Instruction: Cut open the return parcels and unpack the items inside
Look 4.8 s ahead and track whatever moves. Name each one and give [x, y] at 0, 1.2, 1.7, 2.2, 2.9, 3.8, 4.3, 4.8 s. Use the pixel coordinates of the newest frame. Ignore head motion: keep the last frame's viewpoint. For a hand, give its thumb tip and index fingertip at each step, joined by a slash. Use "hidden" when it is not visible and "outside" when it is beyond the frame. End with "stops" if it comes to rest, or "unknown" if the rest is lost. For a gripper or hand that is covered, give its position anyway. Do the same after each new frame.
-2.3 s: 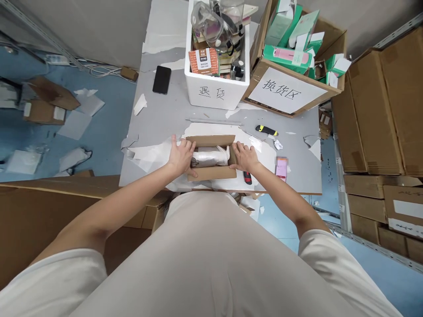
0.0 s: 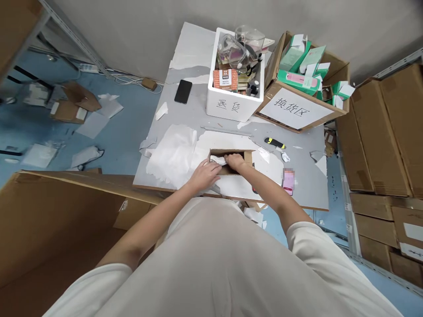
small brown cardboard box: [228, 162] [242, 159] stops
white and clear printed plastic pouch: [222, 160] [257, 161] [257, 163] [259, 159] [259, 155] [255, 163] [256, 161] [252, 164]
left hand: [218, 177]/[219, 170] [249, 186]/[234, 183] [237, 179]/[229, 169] unknown
right hand: [230, 163]/[226, 159] [272, 142]/[271, 131] [301, 128]/[277, 128] [278, 130]/[272, 131] [261, 151]/[259, 151] [264, 172]/[257, 175] [261, 172]/[257, 176] [256, 169]/[256, 180]

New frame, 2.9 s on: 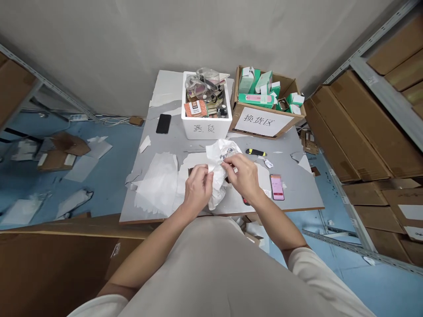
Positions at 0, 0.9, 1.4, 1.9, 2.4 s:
white and clear printed plastic pouch: [220, 169] [215, 177] [216, 175] [211, 179] [214, 181]
left hand: [212, 173]/[210, 178] [222, 186]/[218, 186] [219, 188]/[217, 190] unknown
right hand: [223, 165]/[223, 165] [223, 183]/[218, 187] [222, 184]/[220, 188] [216, 182]/[221, 192] [249, 154]/[247, 162]

